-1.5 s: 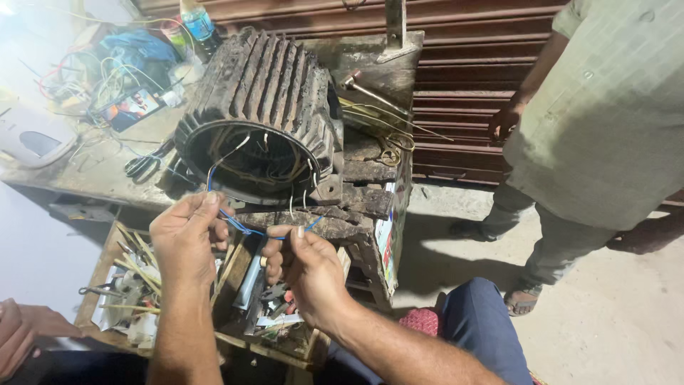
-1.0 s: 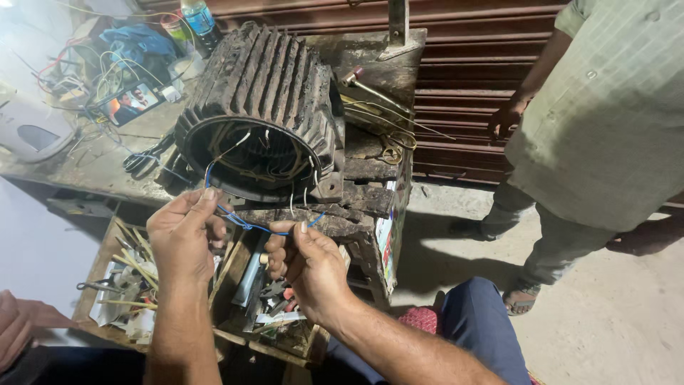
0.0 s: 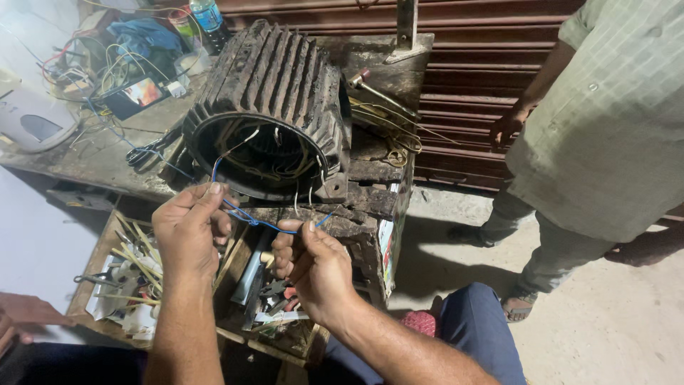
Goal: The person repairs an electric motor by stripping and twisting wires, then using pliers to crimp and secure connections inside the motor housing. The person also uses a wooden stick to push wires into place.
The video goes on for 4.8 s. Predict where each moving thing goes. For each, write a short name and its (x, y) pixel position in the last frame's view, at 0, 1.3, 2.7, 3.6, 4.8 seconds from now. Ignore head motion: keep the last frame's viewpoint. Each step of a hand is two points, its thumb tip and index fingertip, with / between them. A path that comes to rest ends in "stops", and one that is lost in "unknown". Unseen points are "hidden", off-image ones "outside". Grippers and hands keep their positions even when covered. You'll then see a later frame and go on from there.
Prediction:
blue test wire: (251, 220) (230, 225) (240, 222) (243, 241) (277, 244)
left hand: (216, 188)/(221, 188) (206, 182)/(215, 185) (229, 187)/(233, 188) (223, 201)/(230, 201) (281, 184)/(278, 178)
right hand: (311, 222)/(285, 225) (272, 222)/(252, 232) (262, 230)/(245, 224) (280, 254)/(257, 249) (291, 248)/(281, 267)

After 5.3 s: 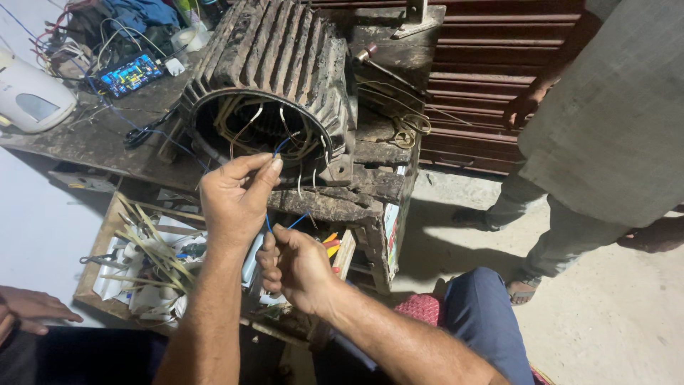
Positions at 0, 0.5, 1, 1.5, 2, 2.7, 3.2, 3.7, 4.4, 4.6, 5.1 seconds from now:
blue test wire: (268, 225) (268, 224) (270, 225) (272, 226) (279, 214) (270, 236) (296, 234) (300, 233) (303, 229) stops
left hand: (277, 164)/(274, 155) (279, 162)/(276, 156) (277, 166)/(275, 157) (273, 168)/(270, 158) (272, 176)/(273, 171) (272, 179)/(269, 172) (286, 176)/(285, 168) (289, 174)/(285, 166) (298, 180)/(295, 170) (298, 181)/(296, 171) (300, 183)/(299, 174)
right hand: (278, 230)/(273, 246) (275, 226)/(272, 245) (281, 228)/(274, 247) (286, 232)/(277, 250) (314, 232)/(296, 240) (279, 244)/(278, 259) (281, 244)/(283, 259) (284, 241)/(286, 259) stops

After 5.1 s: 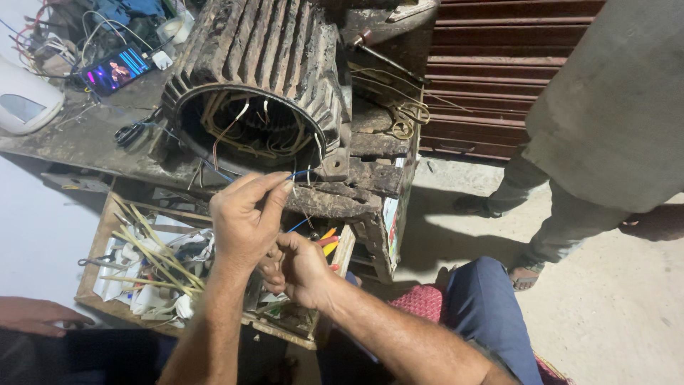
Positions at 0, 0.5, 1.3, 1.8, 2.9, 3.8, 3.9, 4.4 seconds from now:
blue test wire: (294, 227) (292, 226) (294, 226) (262, 238) (199, 209) (199, 196) (188, 194) (200, 196)
left hand: (286, 182)/(285, 172) (284, 181)/(283, 172) (285, 184)/(281, 174) (254, 193)/(251, 183) (182, 180)/(193, 190) (170, 176)/(178, 188) (172, 175)/(178, 188) (188, 177)/(193, 188)
right hand: (277, 237)/(280, 254) (275, 237)/(279, 255) (277, 238)/(280, 256) (282, 244)/(273, 262) (200, 189)/(198, 208) (226, 173)/(217, 187) (219, 176)/(210, 189) (207, 180)/(202, 190)

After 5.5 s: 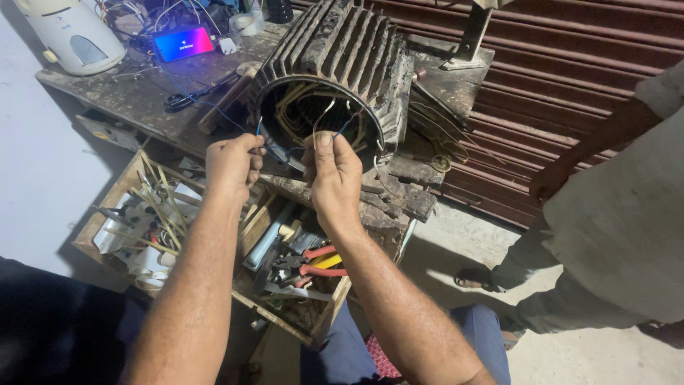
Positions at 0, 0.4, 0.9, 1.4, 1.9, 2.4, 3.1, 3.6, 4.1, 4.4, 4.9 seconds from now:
blue test wire: (280, 150) (279, 149) (284, 159) (270, 174) (210, 233) (132, 221) (92, 222) (107, 218) (125, 215) (129, 217) (131, 215)
left hand: (259, 137)/(259, 148) (254, 131)/(256, 143) (259, 136)/(260, 148) (258, 145)/(259, 155) (211, 262)/(228, 249) (101, 296)/(113, 290) (99, 295)/(97, 289) (124, 294)/(125, 288) (140, 289)/(137, 281) (144, 289)/(142, 281) (147, 290)/(145, 280)
right hand: (323, 136)/(307, 150) (325, 136)/(309, 148) (337, 161)/(317, 162) (318, 195)/(295, 196) (241, 261)/(238, 274) (262, 362)/(261, 344) (380, 324)/(381, 323) stops

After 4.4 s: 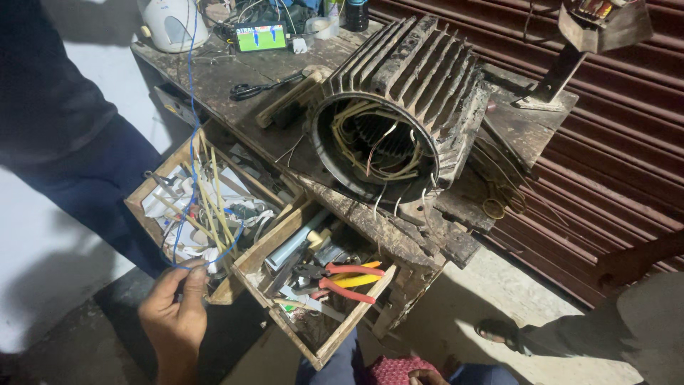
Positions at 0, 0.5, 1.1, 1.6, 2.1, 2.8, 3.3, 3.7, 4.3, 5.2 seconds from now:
blue test wire: (192, 197) (195, 196) (204, 203) (161, 218) (161, 218) hidden hidden hidden hidden hidden
finned electric motor housing: (400, 107) (400, 107) (400, 107) (400, 107) (400, 107) (400, 107) (380, 106) (384, 105) (388, 119) (394, 138)
left hand: (199, 271)/(199, 263) (202, 272)/(201, 262) (195, 274)/(197, 265) (61, 355)/(56, 353) outside/(128, 377) (275, 134)/(285, 125) (325, 63)/(337, 85) (338, 64)/(360, 69) (328, 76)/(355, 73) (318, 98)/(327, 87)

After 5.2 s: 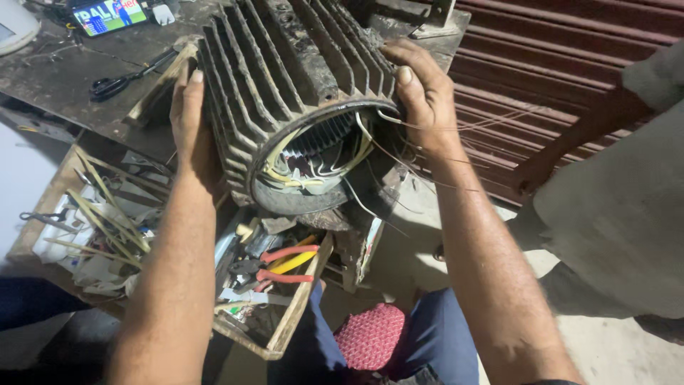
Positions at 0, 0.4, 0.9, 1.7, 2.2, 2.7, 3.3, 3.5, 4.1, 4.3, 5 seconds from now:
white-sleeved copper lead wire: (369, 211) (369, 211) (359, 203) (375, 211) (382, 213) (386, 213) (385, 206) (378, 211) (377, 213) (373, 202) (373, 210)
left hand: (193, 77)/(201, 58) (246, 225)/(242, 218) (359, 221)/(367, 203) (369, 205)/(370, 197) (366, 203)/(380, 193) (368, 203)/(376, 195) (365, 202)/(379, 195) (367, 204)/(377, 199) stops
right hand: (401, 74)/(387, 49) (443, 139)/(441, 131) (414, 227)/(405, 202) (389, 218)/(382, 219) (396, 222)/(387, 215) (397, 222)/(394, 221) (406, 246)/(396, 225) (399, 234)/(383, 208) (387, 216)/(387, 201) (389, 227)/(388, 199) (391, 225)/(389, 210)

